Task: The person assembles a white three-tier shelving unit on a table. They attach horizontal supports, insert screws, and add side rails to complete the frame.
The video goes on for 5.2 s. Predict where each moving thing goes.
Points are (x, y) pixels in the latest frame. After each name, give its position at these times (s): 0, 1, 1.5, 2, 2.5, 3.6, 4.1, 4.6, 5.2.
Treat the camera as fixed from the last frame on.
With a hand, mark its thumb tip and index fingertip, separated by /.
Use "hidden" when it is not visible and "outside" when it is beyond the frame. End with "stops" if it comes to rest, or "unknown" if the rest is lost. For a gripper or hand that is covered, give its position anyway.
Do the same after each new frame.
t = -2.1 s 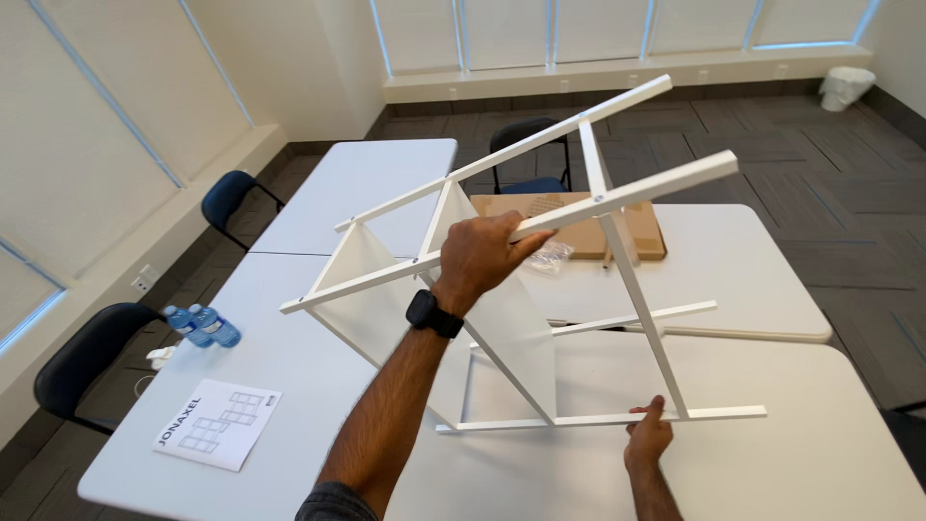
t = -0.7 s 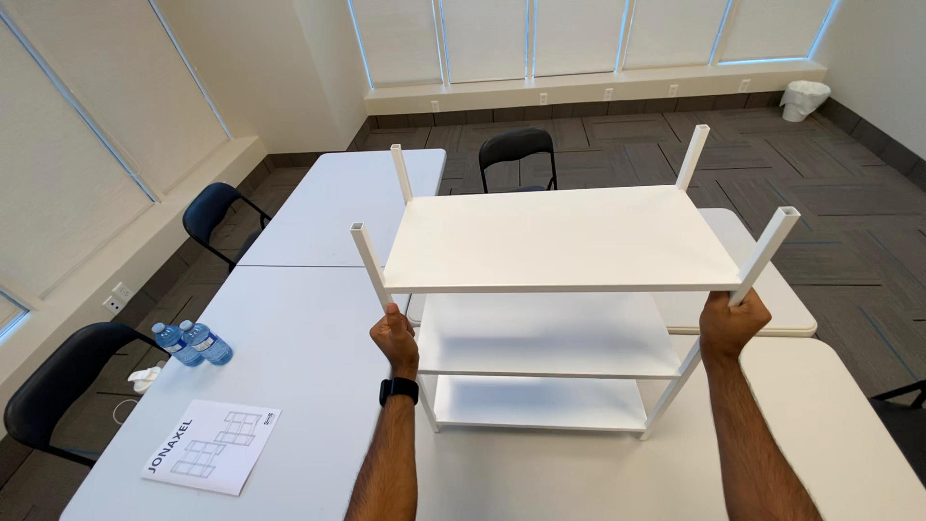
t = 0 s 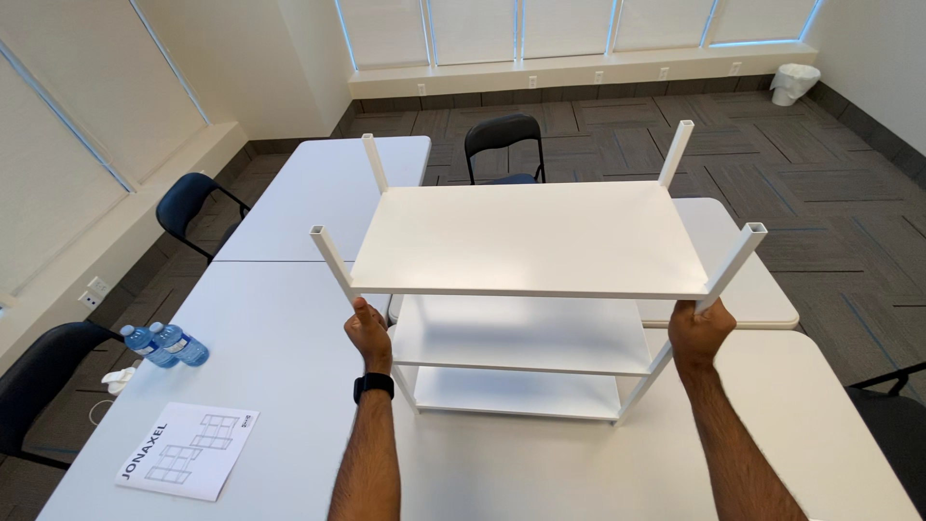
left hand: (352, 297)/(376, 328) (360, 299)/(382, 331) (368, 313)/(386, 343) (370, 343)/(387, 363) (471, 471)/(480, 469) outside outside outside outside
right hand: (697, 296)/(686, 303) (690, 290)/(684, 303) (684, 316)/(686, 336) (711, 384)/(716, 374) outside/(701, 502) outside outside outside outside

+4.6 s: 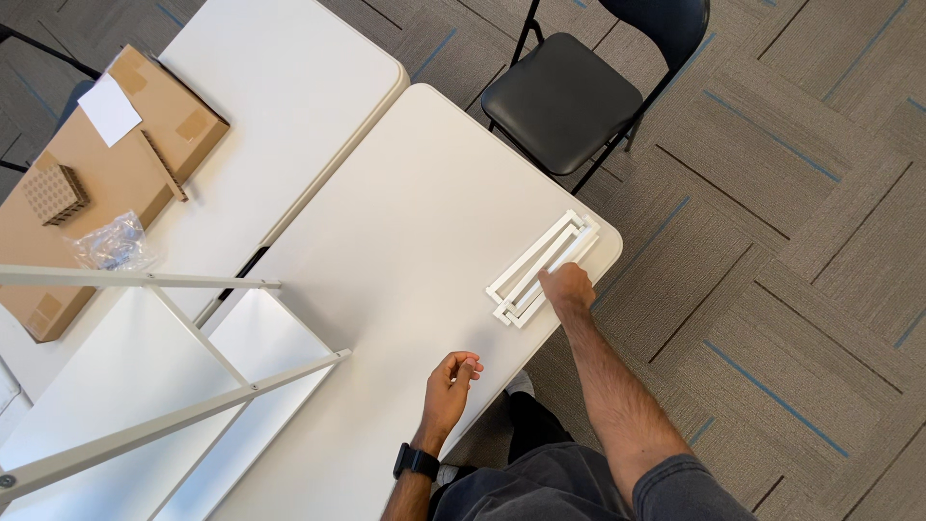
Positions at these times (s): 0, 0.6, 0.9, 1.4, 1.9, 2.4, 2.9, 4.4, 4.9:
white three-tier shelving unit: (123, 391) (123, 391) (123, 391) (123, 391) (123, 391) (123, 391) (81, 468) (57, 501) (55, 496)
white side rail: (556, 271) (554, 266) (556, 268) (477, 279) (394, 303) (377, 270) (392, 277) (311, 317) (310, 317)
left hand: (470, 361)/(480, 362) (466, 362)/(475, 361) (464, 357)/(474, 355) (473, 337)/(470, 335) (411, 354)/(425, 347) (261, 421)/(234, 426) (240, 350)/(267, 377) (45, 501)/outside (35, 502)/(105, 515)
right hand: (539, 273)/(553, 286) (541, 267)/(553, 281) (541, 269)/(546, 285) (474, 296)/(481, 311) (401, 335)/(404, 337) (391, 295)/(392, 291) (406, 296)/(409, 291) (326, 330)/(337, 322) (324, 330)/(332, 320)

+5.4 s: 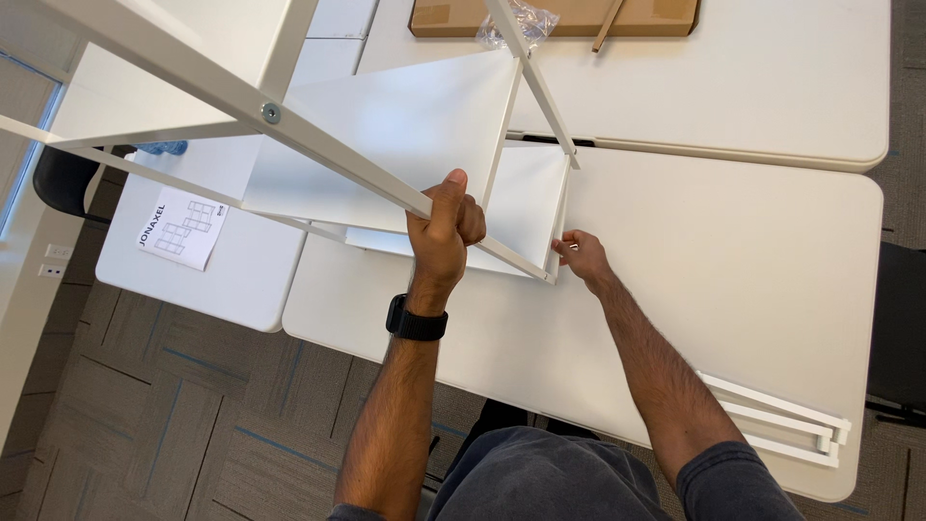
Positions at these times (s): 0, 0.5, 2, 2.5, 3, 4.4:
white three-tier shelving unit: (376, 145) (375, 145) (384, 157) (398, 163) (403, 164) (417, 157)
white side rail: (560, 224) (569, 225) (568, 228) (575, 231) (575, 234) (584, 236)
white side rail: (774, 401) (774, 401) (774, 401) (774, 401) (774, 401) (746, 389)
left hand: (455, 174)/(465, 226) (450, 170)/(464, 222) (479, 187)/(482, 240) (545, 210)/(541, 261) (559, 214)/(554, 263) (577, 259)/(511, 224)
right hand: (550, 240)/(557, 239) (558, 241)/(564, 244) (556, 246)/(562, 247) (564, 261)/(570, 254) (564, 264)/(570, 255) (736, 372)/(732, 369)

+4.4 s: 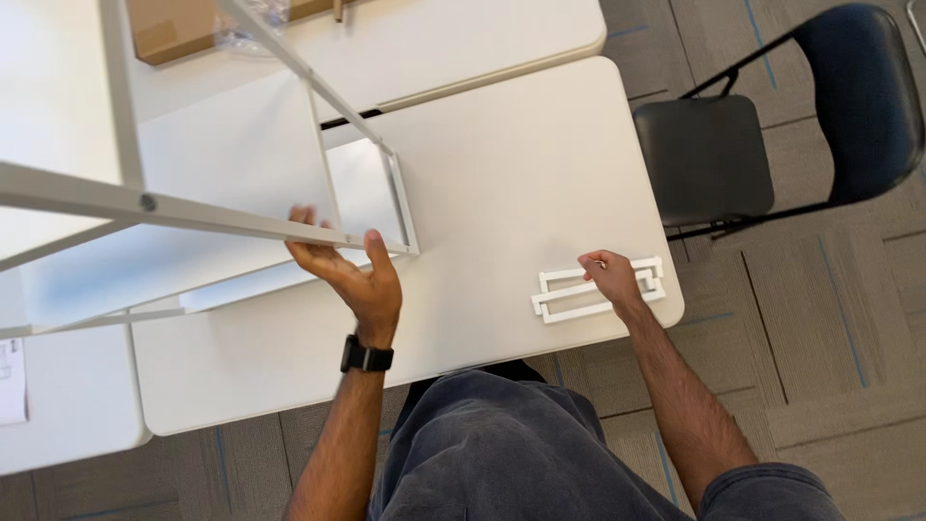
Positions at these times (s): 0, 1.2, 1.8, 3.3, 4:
white three-tier shelving unit: (181, 195) (172, 207) (172, 207) (172, 207) (206, 209)
white side rail: (599, 269) (458, 261) (232, 434) outside outside
left hand: (373, 230)/(285, 226) (465, 294)/(452, 279) (317, 406)/(332, 410) (149, 441)/(165, 431) (121, 390)/(145, 381)
right hand: (582, 260)/(580, 259) (472, 269)/(467, 269) (323, 394)/(316, 379) (137, 367)/(151, 368) (78, 318)/(140, 300)

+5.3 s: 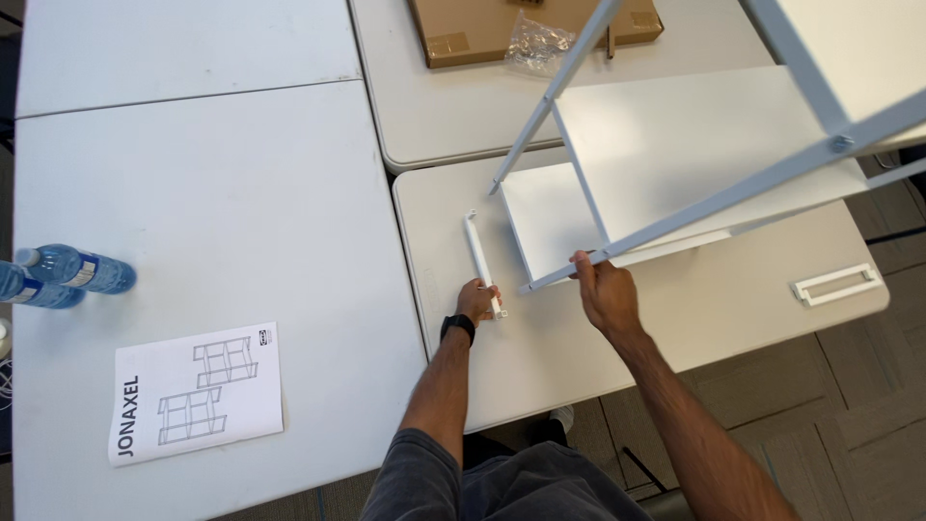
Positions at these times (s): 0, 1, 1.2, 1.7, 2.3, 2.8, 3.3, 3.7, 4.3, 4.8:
white three-tier shelving unit: (694, 159) (701, 150) (696, 151) (705, 148) (701, 148) (702, 146) (678, 155) (664, 160) (660, 163) (682, 161)
white side rail: (482, 263) (502, 242) stops
left hand: (498, 285)/(491, 283) (514, 263)/(512, 260) (515, 262)/(512, 260) (513, 263)/(510, 259) (515, 261)/(512, 258) (518, 258)/(514, 255) (516, 269)/(505, 265) (516, 271)/(501, 269) (507, 279)/(500, 271) (508, 287)/(503, 270)
right hand: (576, 251)/(578, 276) (593, 248)/(582, 266) (589, 248)/(578, 264) (597, 244)/(584, 262) (593, 243)/(581, 260) (593, 241)/(582, 258) (563, 252)/(569, 278) (558, 260)/(561, 281) (554, 258)/(561, 283) (550, 255)/(559, 275)

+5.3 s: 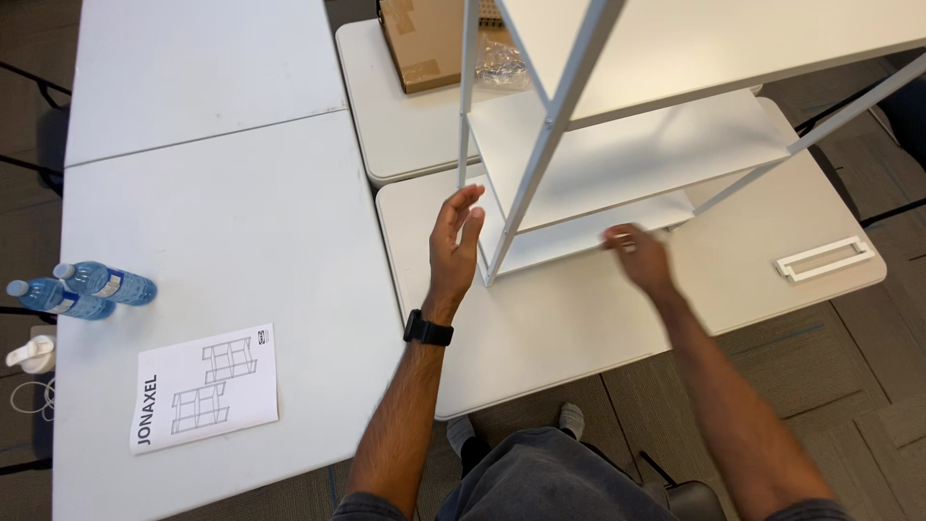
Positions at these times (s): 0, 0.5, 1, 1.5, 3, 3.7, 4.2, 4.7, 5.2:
white three-tier shelving unit: (622, 145) (626, 133) (630, 114) (632, 115) (735, 90) (759, 83) (751, 84) (739, 97) (729, 101)
white side rail: hidden hidden hidden hidden (751, 155) (758, 143) (767, 140) (813, 141) (813, 141)
left hand: (479, 209)/(476, 186) (536, 142)/(523, 191) (506, 123)/(504, 164) (510, 129)/(525, 161) (868, 76)/(857, 106) (862, 72)/(870, 106) (859, 78)/(861, 115) (851, 71)/(847, 110) (865, 113)/(839, 86)
right hand: (609, 239)/(605, 233) (846, 100)/(858, 95) (823, 101)/(825, 101) (812, 95)/(815, 102) (655, 239)/(655, 224) (658, 236)/(651, 223) (663, 235)/(654, 220) (729, 247)/(723, 243) (799, 263)/(809, 279)

